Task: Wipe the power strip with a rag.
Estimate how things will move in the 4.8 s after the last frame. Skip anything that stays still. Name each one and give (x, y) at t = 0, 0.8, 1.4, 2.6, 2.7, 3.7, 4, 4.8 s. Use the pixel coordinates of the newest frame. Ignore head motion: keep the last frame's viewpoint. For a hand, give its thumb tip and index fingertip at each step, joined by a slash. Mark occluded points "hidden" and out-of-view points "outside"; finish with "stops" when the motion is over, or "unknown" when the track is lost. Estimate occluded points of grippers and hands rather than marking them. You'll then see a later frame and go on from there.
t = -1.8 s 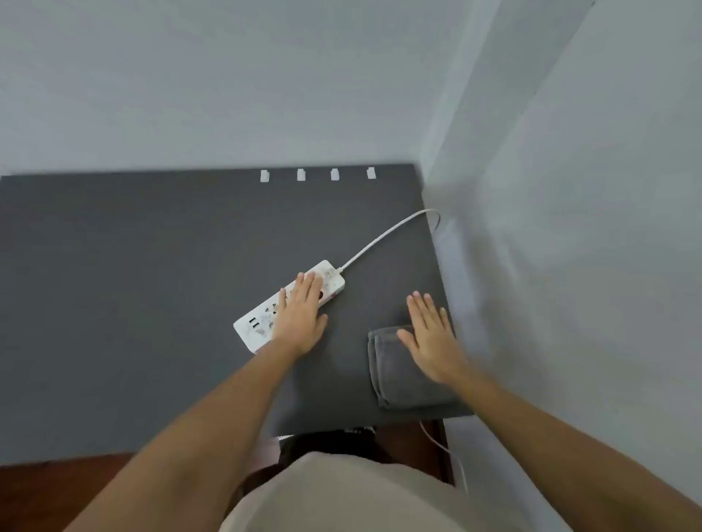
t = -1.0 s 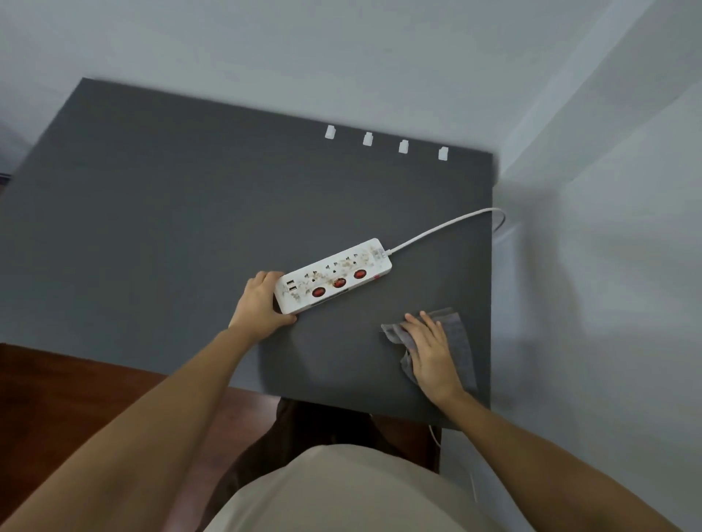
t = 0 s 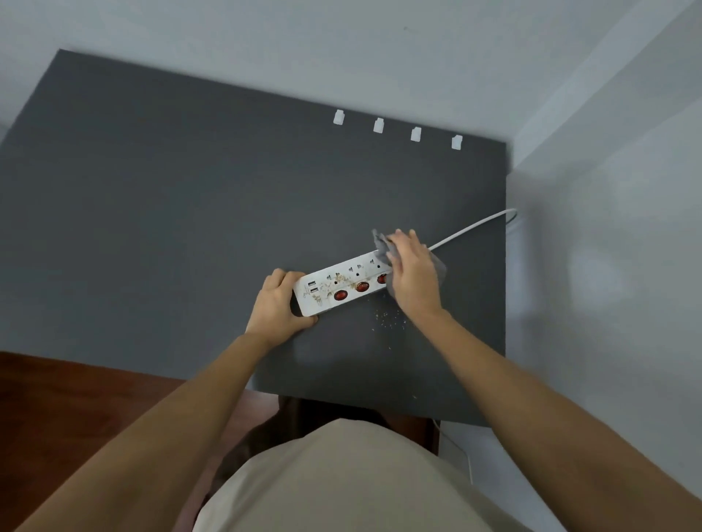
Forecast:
white power strip with cable: (352, 280) (359, 270) (366, 260) (375, 243) (375, 243) (382, 232) (380, 232) (374, 244)
gray rag: (407, 265) (400, 304) (397, 286) (392, 274) (396, 268) (410, 260) (418, 259) (445, 192)
left hand: (317, 317)/(305, 277) (320, 304)/(315, 270) (331, 294)/(320, 261) (343, 281)/(335, 248) (338, 267)/(330, 242) (347, 239)/(341, 238) (339, 236)/(344, 242) (349, 262)/(339, 240)
right hand: (392, 253)/(391, 239) (377, 319)/(359, 289) (387, 301)/(370, 271) (369, 276)/(355, 257) (385, 267)/(376, 249) (404, 244)/(402, 230) (403, 256)/(396, 237) (494, 190)/(498, 153)

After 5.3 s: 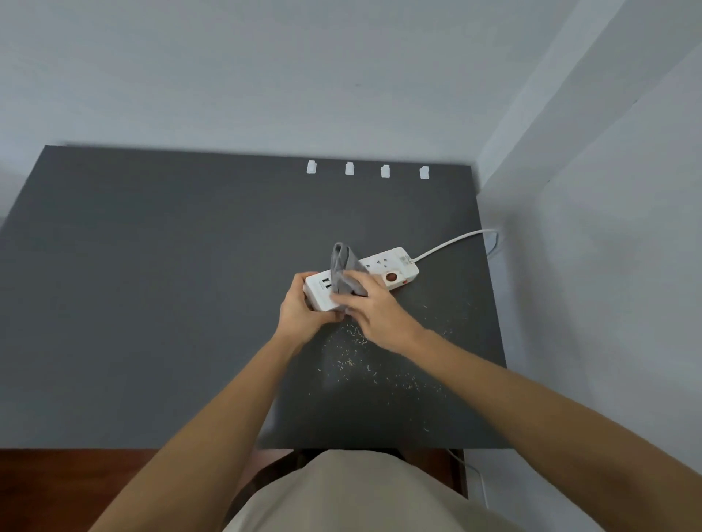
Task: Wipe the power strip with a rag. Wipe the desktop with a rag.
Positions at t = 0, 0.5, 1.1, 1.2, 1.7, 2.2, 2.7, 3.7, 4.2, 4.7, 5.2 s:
white power strip with cable: (361, 280) (363, 283) (378, 277) (378, 278) (379, 279) (363, 282) (365, 275) (342, 251) (317, 199) (329, 208) (330, 211)
gray rag: (349, 275) (408, 273) (405, 269) (449, 276) (389, 285) (453, 265) (430, 245) (427, 239) (493, 211) (489, 214) (391, 282)
left hand: (343, 318)/(323, 281) (344, 325)/(325, 288) (341, 301)/(349, 276) (340, 302)/(348, 277) (344, 287)/(332, 271) (315, 297)/(325, 298) (311, 275)/(320, 272) (280, 245)/(296, 242) (270, 196)/(268, 183) (303, 224)/(291, 196) (265, 279)/(246, 261)
right hand: (353, 310)/(337, 297) (411, 279)/(401, 264) (414, 279)/(404, 254) (454, 274)/(456, 253) (399, 311)/(379, 291) (459, 264)/(455, 238) (426, 270)/(424, 246) (426, 257)/(432, 244) (488, 212)/(488, 214) (482, 222)/(486, 207) (382, 295)/(390, 259)

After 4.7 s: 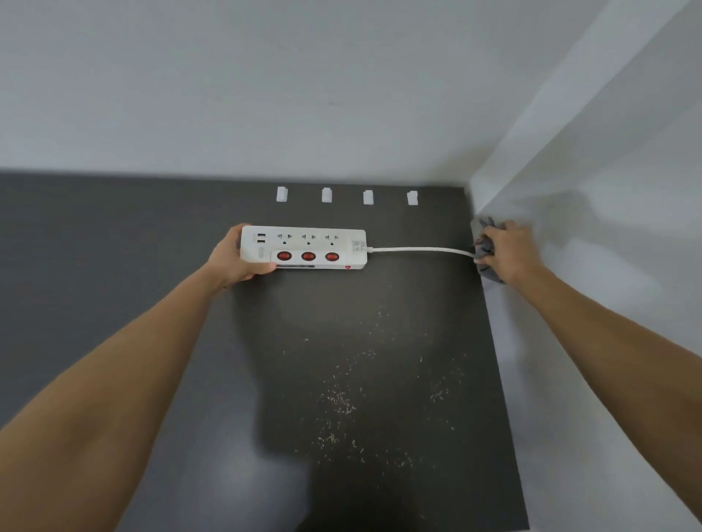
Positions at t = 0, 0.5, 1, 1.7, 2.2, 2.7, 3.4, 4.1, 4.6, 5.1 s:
gray rag: (488, 248) (380, 367) (275, 490) (326, 324) (473, 319) (320, 476) (395, 383) (365, 452) (453, 464) (497, 462)
left hand: (273, 267)/(258, 232) (229, 339)/(206, 314) (187, 391)/(173, 371) (233, 383)/(208, 365) (234, 384)/(205, 366) (234, 384)/(208, 366) (232, 384)/(204, 366) (232, 384)/(204, 367) (233, 384)/(203, 366) (239, 383)/(208, 366)
right hand: (480, 258)/(484, 240) (369, 386)/(378, 334) (254, 502)/(255, 434) (299, 337)/(303, 305) (462, 315)/(475, 296) (318, 509)/(310, 466) (376, 393)/(396, 362) (354, 467)/(369, 427) (440, 475)/(457, 438) (475, 456)/(497, 423)

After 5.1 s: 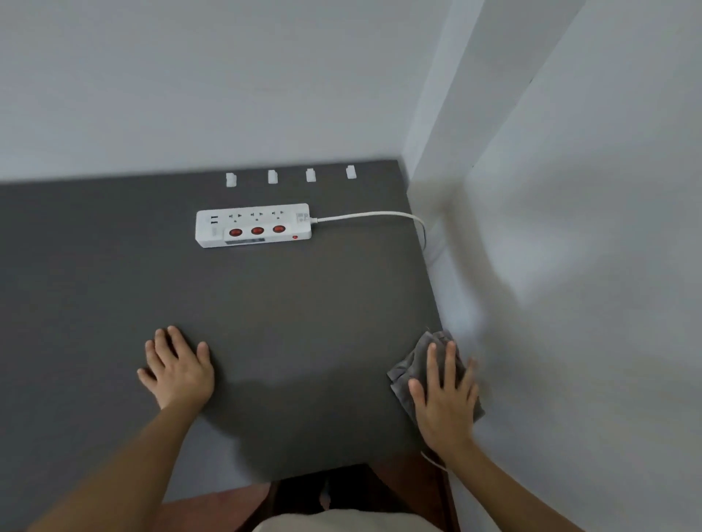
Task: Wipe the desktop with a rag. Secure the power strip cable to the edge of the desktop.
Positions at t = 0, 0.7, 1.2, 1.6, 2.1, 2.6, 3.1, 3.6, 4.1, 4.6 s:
white power strip with cable: (253, 225) (253, 225) (178, 223) (115, 204) (100, 197) (102, 204) stops
gray rag: (433, 380) (415, 344) hidden hidden hidden hidden hidden hidden hidden hidden
left hand: (201, 346)/(171, 336) (320, 232)/(319, 197) (269, 201)/(273, 202) (221, 189)/(216, 196) (209, 176)/(201, 186) (210, 173)/(200, 183) (257, 173)/(259, 174) (259, 171)/(258, 175) (292, 168)/(293, 167) (297, 168)/(297, 171)
right hand: (413, 377)/(434, 350) (374, 223)/(374, 208) (300, 199)/(306, 206) (244, 175)/(245, 179) (227, 171)/(239, 180) (226, 168)/(232, 176) (268, 171)/(273, 173) (272, 164)/(273, 173) (305, 168)/(308, 173) (308, 160)/(313, 170)

